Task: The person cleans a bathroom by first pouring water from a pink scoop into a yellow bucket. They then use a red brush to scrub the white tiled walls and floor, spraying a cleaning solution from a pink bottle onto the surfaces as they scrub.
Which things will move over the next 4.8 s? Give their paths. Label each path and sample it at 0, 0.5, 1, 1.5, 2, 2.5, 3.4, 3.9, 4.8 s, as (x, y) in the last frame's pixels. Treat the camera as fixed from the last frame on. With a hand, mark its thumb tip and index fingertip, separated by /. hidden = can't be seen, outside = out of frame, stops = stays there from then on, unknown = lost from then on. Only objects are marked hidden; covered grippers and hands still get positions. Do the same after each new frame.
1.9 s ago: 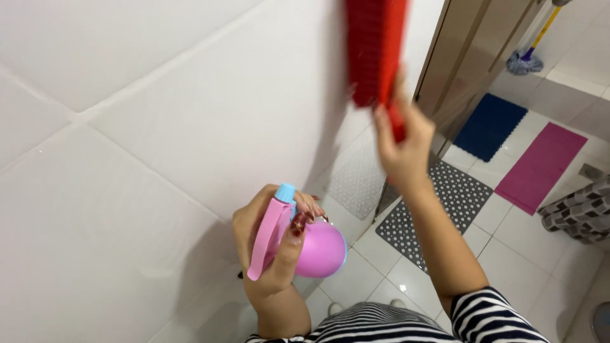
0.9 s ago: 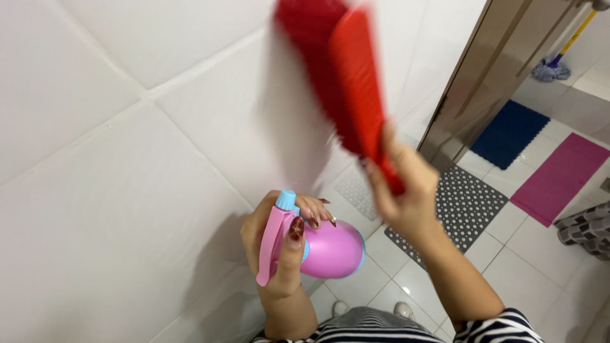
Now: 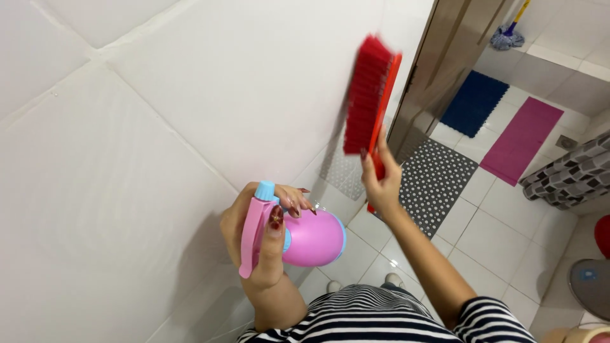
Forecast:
red scrub brush: (374, 110) (383, 89) (395, 44) (399, 18) (399, 28) (384, 116) (368, 106) (387, 188) (378, 212)
pink spray bottle: (298, 235) (304, 222) (318, 204) (328, 204) (335, 205) (327, 211) (274, 241) (305, 269) (317, 322)
left hand: (278, 216)/(285, 201) (287, 199)/(293, 189) (305, 184)/(311, 173) (317, 184)/(322, 172) (324, 189)/(324, 176) (314, 188)/(314, 180) (258, 220)/(261, 215) (278, 250)/(278, 242) (316, 282)/(311, 292)
right hand: (367, 146)/(387, 116) (376, 133)/(394, 103) (391, 86)/(414, 50) (399, 45)/(428, 4) (398, 51)/(418, 20) (379, 150)/(394, 124) (354, 155)/(374, 128) (386, 225)/(397, 202) (388, 251)/(392, 221)

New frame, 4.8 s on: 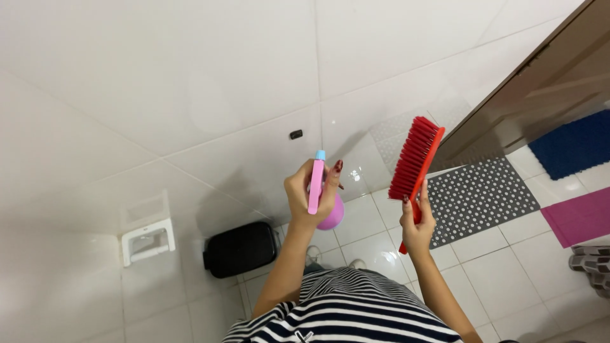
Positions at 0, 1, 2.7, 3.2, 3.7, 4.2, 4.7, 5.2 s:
red scrub brush: (417, 167) (422, 158) hidden outside outside outside (326, 84) (334, 103)
pink spray bottle: (323, 198) (297, 152) (203, 160) (217, 160) (231, 181) (241, 199) (244, 219) (226, 211)
left hand: (339, 168)/(330, 176) (330, 110)/(311, 125) (202, 148)/(214, 137) (230, 143)/(229, 136) (244, 157)/(242, 153) (247, 176)/(247, 169) (247, 198)/(251, 185) (230, 185)/(235, 175)

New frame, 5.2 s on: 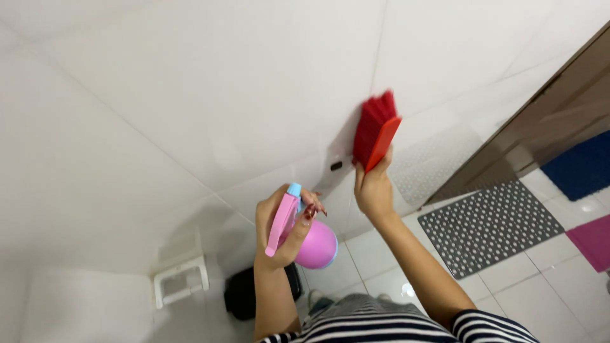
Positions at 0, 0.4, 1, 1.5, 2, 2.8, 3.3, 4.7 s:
red scrub brush: (376, 135) (385, 126) (375, 139) (438, 33) (407, 71) (387, 128) (375, 200) (249, 201)
pink spray bottle: (307, 238) (288, 225) (267, 213) (279, 199) (293, 209) (279, 242) (266, 235) (188, 271)
left hand: (312, 213)/(311, 204) (294, 197)/(296, 192) (276, 183)/(278, 181) (297, 182)/(296, 176) (317, 191)/(315, 186) (289, 213)/(290, 211) (273, 207)/(274, 205) (175, 251)/(175, 246)
right hand: (361, 162)/(396, 140) (368, 157)/(398, 137) (360, 165)/(387, 148) outside (383, 107)/(407, 104) (366, 156)/(383, 152) (364, 210)/(375, 209) (260, 226)/(273, 207)

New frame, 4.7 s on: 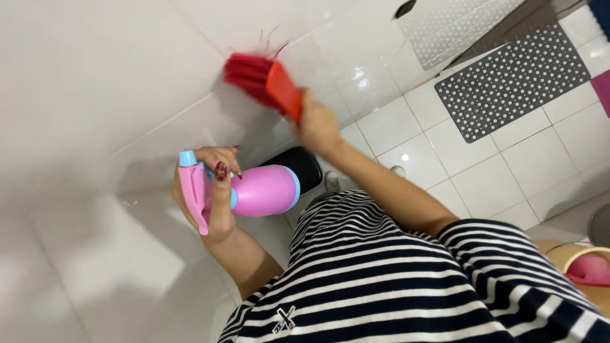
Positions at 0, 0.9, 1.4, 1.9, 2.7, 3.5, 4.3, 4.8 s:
red scrub brush: (272, 84) (283, 115) (420, 132) (438, 185) (380, 103) (399, 71) (437, 51) (448, 41)
pink spray bottle: (250, 191) (225, 212) (301, 169) (352, 149) (340, 156) (362, 139) (371, 148) (421, 127)
left hand: (225, 169)/(219, 161) (196, 191)/(192, 185) (312, 142)/(304, 137) (391, 131)/(378, 131) (361, 139)/(359, 134) (373, 126)/(372, 128) (383, 129)/(381, 136) (435, 126)/(429, 125)
right hand: (292, 116)/(305, 89) (298, 129)/(307, 109) (415, 153)/(432, 149) (429, 190)/(435, 200) (367, 119)/(395, 107) (387, 77)/(416, 77) (418, 64)/(452, 57) (445, 43)/(471, 39)

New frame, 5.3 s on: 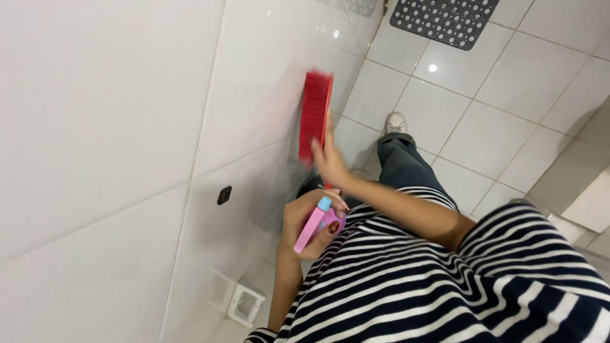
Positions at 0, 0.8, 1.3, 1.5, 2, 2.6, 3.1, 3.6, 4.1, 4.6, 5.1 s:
red scrub brush: (316, 119) outside (343, 58) outside (314, 119) (267, 155) (223, 193) (229, 197) (378, 160) (476, 197) (512, 212)
pink spray bottle: (324, 225) (351, 174) (342, 161) (334, 179) (306, 252) (268, 324) outside outside outside (350, 323) (509, 284)
left hand: (337, 223)/(338, 209) (360, 173)/(361, 161) (346, 158)/(348, 149) (335, 176)/(339, 164) (295, 267)/(309, 240) (228, 339)/(249, 299) outside/(226, 329) outside/(229, 333) outside/(244, 326) (336, 323)/(346, 284) (551, 250)/(539, 242)
right hand: (315, 136)/(331, 105) (349, 13)/outside (338, 74)/(362, 36) outside (308, 142)/(330, 115) (264, 188)/(289, 163) (239, 211)/(247, 220) (246, 216)/(251, 211) (371, 169)/(393, 154) (477, 198)/(479, 193) (524, 221)/(491, 219)

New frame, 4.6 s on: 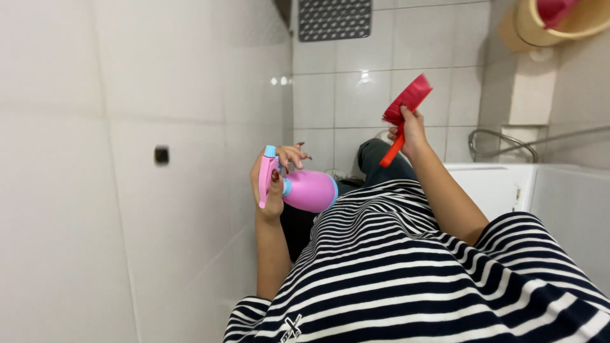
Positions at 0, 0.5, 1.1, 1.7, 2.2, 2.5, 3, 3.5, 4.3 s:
red scrub brush: (405, 107) (436, 101) (479, 136) (421, 137) (422, 132) (435, 130) (436, 127) (439, 122) (426, 126)
pink spray bottle: (300, 188) (415, 95) (421, 61) (417, 75) (404, 102) (417, 96) (428, 97) stops
left hand: (276, 176)/(287, 163) (411, 34)/(422, 58) (460, 32)/(447, 50) (455, 71)/(438, 84) (434, 99)/(422, 111) (434, 93)/(424, 102) (435, 101)/(432, 103) (433, 112)/(434, 107) (435, 110)/(435, 106)
right hand: (404, 105)/(407, 104) (449, 102)/(426, 117) (478, 137)/(464, 142) (415, 139)/(408, 144) (419, 135)/(413, 139) (427, 130)/(428, 135) (428, 128)/(438, 130) (426, 123)/(439, 124) (410, 129)/(424, 130)

